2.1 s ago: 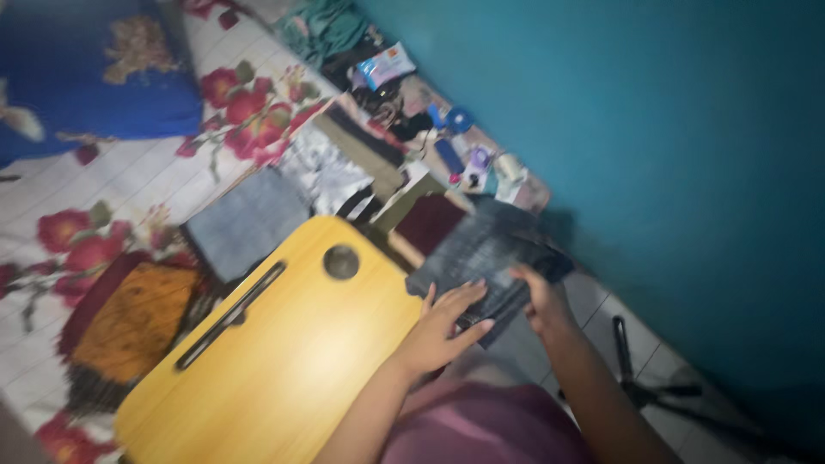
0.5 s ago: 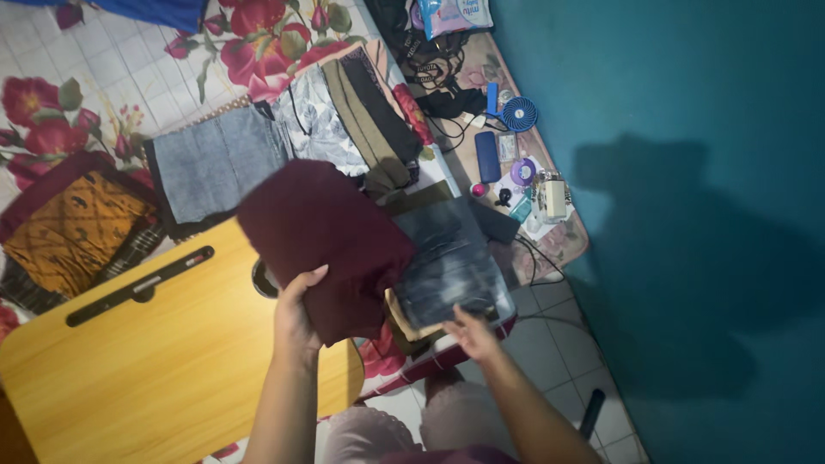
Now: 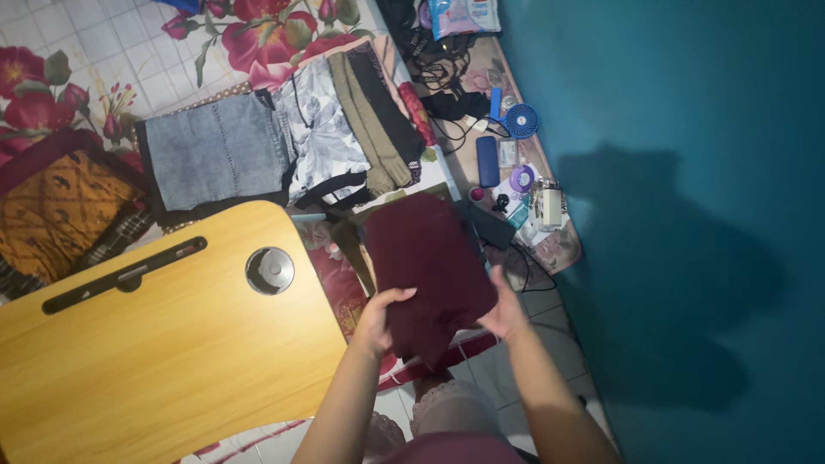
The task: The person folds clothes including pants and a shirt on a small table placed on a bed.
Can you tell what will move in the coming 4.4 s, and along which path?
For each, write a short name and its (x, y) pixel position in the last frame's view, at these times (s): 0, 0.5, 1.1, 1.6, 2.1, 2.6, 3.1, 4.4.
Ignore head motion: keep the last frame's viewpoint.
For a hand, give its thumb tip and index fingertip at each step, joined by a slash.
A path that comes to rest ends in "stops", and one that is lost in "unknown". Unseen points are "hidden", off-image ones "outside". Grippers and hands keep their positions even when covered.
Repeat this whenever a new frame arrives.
dark folded jeans: (414, 250) (389, 234) (389, 234) hidden hidden hidden hidden hidden
orange patterned garment: (62, 215) (62, 215) (62, 215) (62, 215) (62, 215) (86, 203) outside (86, 361)
left hand: (406, 292)/(417, 280) (413, 286)/(393, 285) (416, 307)/(394, 286) (102, 351)/(68, 334) (114, 358)/(76, 338) (127, 349)/(80, 333) (117, 359)/(79, 336) (145, 375)/(159, 357)
right hand: (489, 269)/(463, 268) (453, 286)/(493, 264) (428, 304)/(423, 271) (235, 321)/(224, 296) (144, 210)/(170, 198) (157, 187)/(173, 194) (13, 213)/(8, 196) (176, 374)/(133, 337)

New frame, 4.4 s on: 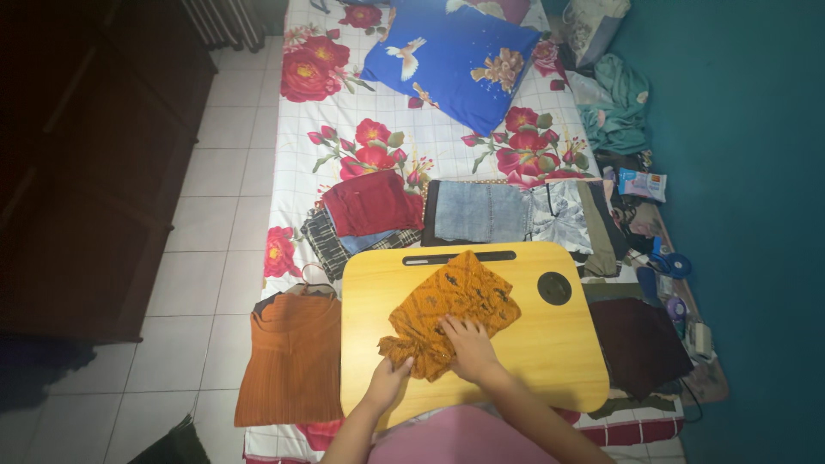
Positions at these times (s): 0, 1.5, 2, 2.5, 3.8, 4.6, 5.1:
orange patterned garment: (451, 313) (511, 324) (540, 337) (544, 332) (515, 311) (520, 335) (658, 384)
left hand: (411, 357)/(409, 351) (451, 279)/(423, 260) (495, 305)/(486, 285) (499, 281)/(534, 275) (508, 395)/(520, 371) (485, 347)/(469, 336) (615, 357)/(612, 333)
right hand: (455, 360)/(441, 318) (561, 296)/(538, 293) (553, 321)/(530, 317) (563, 313)/(544, 299) (535, 333)/(518, 322) (544, 354)/(545, 355) (647, 440)/(639, 432)

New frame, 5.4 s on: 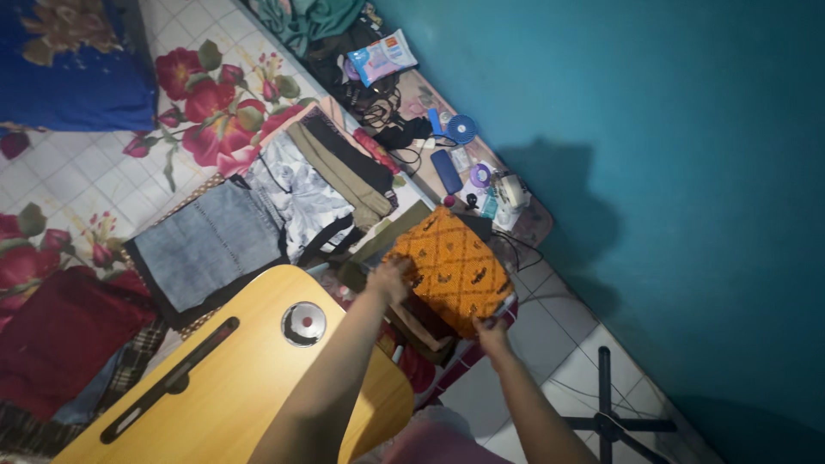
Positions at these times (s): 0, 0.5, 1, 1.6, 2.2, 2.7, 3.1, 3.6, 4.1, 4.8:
orange patterned garment: (450, 272) (457, 297) stops
red pants: (64, 340) (64, 340) (64, 340) (73, 335) (41, 328) (169, 463) (209, 425) outside (193, 457) outside
left hand: (408, 283)/(407, 258) (255, 373)/(214, 352) (146, 454)/(95, 450) (167, 446)/(107, 447) (154, 463)/(101, 459) outside outside outside outside outside
right hand: (471, 316)/(492, 315) (318, 350)/(317, 336) (125, 382)/(118, 380) (122, 360)/(111, 349) (55, 308)/(57, 272) outside (285, 446)/(266, 415) (231, 450)/(222, 426) (219, 443)/(207, 424) (198, 456)/(220, 415)

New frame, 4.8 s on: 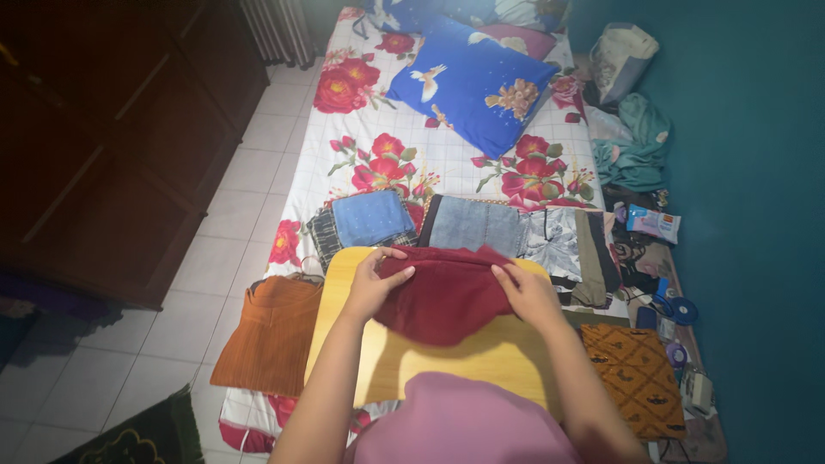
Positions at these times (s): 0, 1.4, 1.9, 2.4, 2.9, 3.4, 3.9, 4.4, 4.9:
red pants: (445, 293) (427, 309) (443, 288) (452, 287) (461, 311) (473, 284) (489, 315) (475, 295) (448, 354)
left hand: (410, 272)/(401, 260) (372, 286)/(371, 281) (397, 298)/(387, 270) (392, 329)/(393, 315) (401, 322)/(401, 317) (460, 334)/(469, 320) (422, 314)/(428, 297) (377, 263)/(375, 257) (361, 250)/(345, 246)
right hand: (496, 271)/(502, 270) (514, 291)/(515, 280) (491, 266)/(497, 253) (459, 353)/(483, 312) (512, 325)/(512, 295) (475, 345)/(488, 300) (588, 310)/(589, 294) (634, 304)/(636, 296) (592, 341)/(593, 334)

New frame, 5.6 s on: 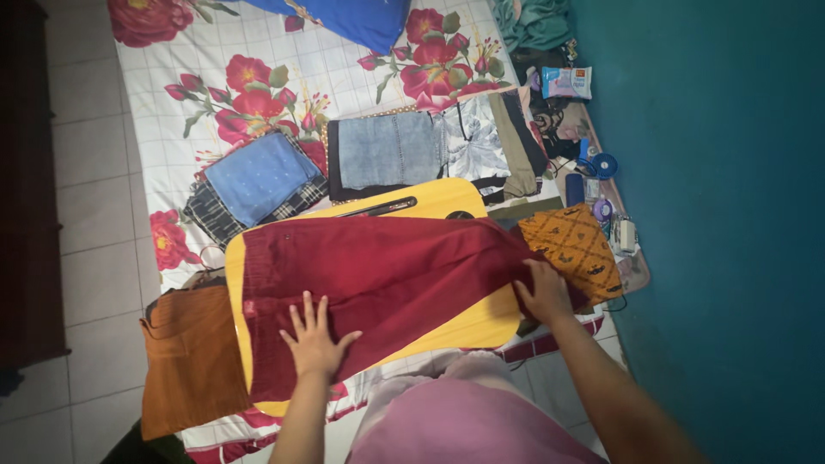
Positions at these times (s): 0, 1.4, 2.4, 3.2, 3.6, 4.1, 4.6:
red pants: (387, 286) (390, 298) (360, 282) (390, 275) (379, 271) (367, 280) (356, 280)
left hand: (361, 335)/(322, 296) (357, 306)/(303, 301) (334, 315)/(303, 296) (448, 333)/(436, 297) (275, 332)/(230, 337) (283, 349)/(263, 358) (304, 263)/(280, 233)
right hand: (517, 284)/(530, 262) (462, 263)/(470, 228) (495, 240)/(509, 214) (618, 228)/(613, 217) (509, 226)/(526, 206) (384, 325)/(381, 288) (403, 245)/(420, 215)

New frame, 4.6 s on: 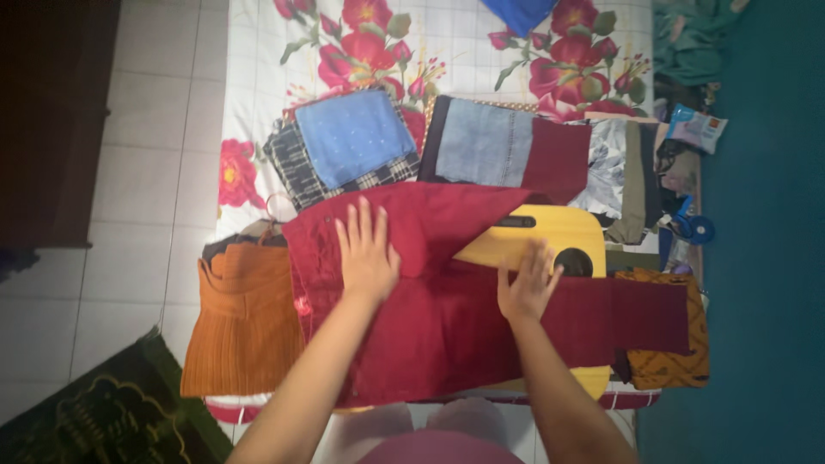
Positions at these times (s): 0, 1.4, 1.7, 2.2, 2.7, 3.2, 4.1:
red pants: (445, 290) (502, 317) (508, 322) (502, 315) (515, 314) (508, 309) (507, 307)
left hand: (393, 250)/(379, 209) (409, 322)/(420, 309) (382, 371)/(385, 360) (365, 383)/(359, 344) (485, 267)/(481, 254) (460, 243)/(451, 236) (417, 328)/(412, 295)
right hand: (500, 264)/(531, 238) (632, 260)/(636, 237) (660, 328)/(659, 309) (668, 347)/(699, 321) (508, 341)/(534, 292) (506, 340)/(531, 293) (716, 317)/(715, 308)

